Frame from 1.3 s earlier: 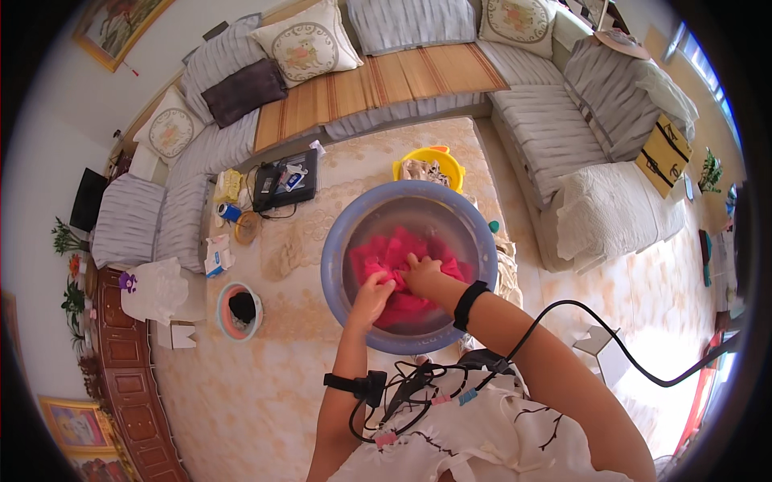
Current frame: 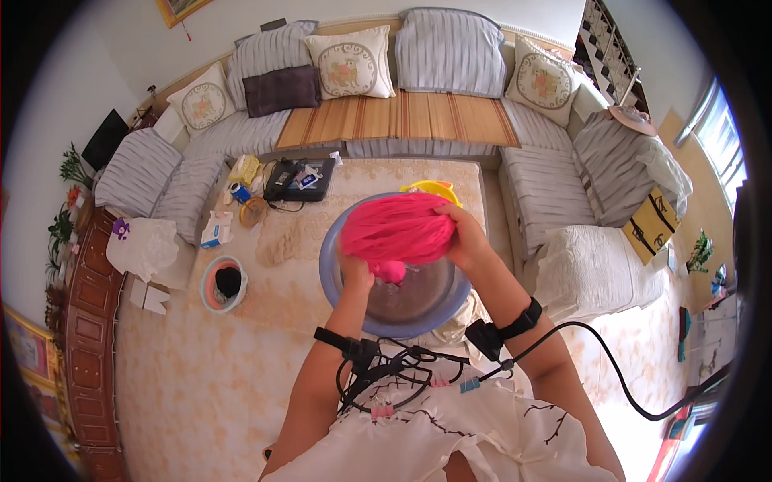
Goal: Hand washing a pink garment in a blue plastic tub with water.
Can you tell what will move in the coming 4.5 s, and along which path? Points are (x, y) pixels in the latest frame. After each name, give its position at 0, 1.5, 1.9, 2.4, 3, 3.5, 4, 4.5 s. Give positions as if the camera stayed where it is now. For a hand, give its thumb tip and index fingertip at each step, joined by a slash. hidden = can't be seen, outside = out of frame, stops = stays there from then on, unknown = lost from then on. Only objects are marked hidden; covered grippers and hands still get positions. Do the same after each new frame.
pink garment: (397, 231) (403, 258) (381, 248) (370, 258) (388, 252) (390, 247) (381, 244) (377, 245)
left hand: (362, 232)/(358, 223) (403, 292)/(388, 220) (347, 227)/(358, 222) (361, 231)/(383, 227) (362, 240)/(377, 239) (380, 253)/(366, 223) (364, 250)/(352, 223) (368, 250)/(356, 223)
right hand: (435, 208)/(421, 204) (403, 236)/(387, 242) (403, 219)/(397, 219) (376, 230)/(380, 225) (420, 225)/(409, 228) (427, 230)/(410, 231) (407, 240)/(408, 227) (387, 252)/(389, 243)

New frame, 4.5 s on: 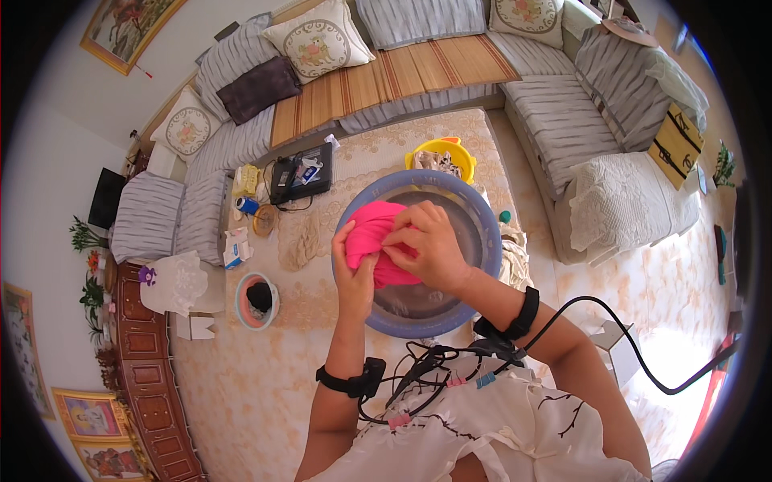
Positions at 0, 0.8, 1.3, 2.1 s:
pink garment: (381, 245) (364, 246) (369, 238) (368, 241)
left hand: (375, 251)/(355, 224) (342, 257)/(321, 234) (365, 250)/(343, 226) (358, 251)/(336, 229)
right hand: (393, 251)/(392, 243) (435, 243)/(437, 240) (384, 249)/(386, 239) (381, 244)/(387, 245)

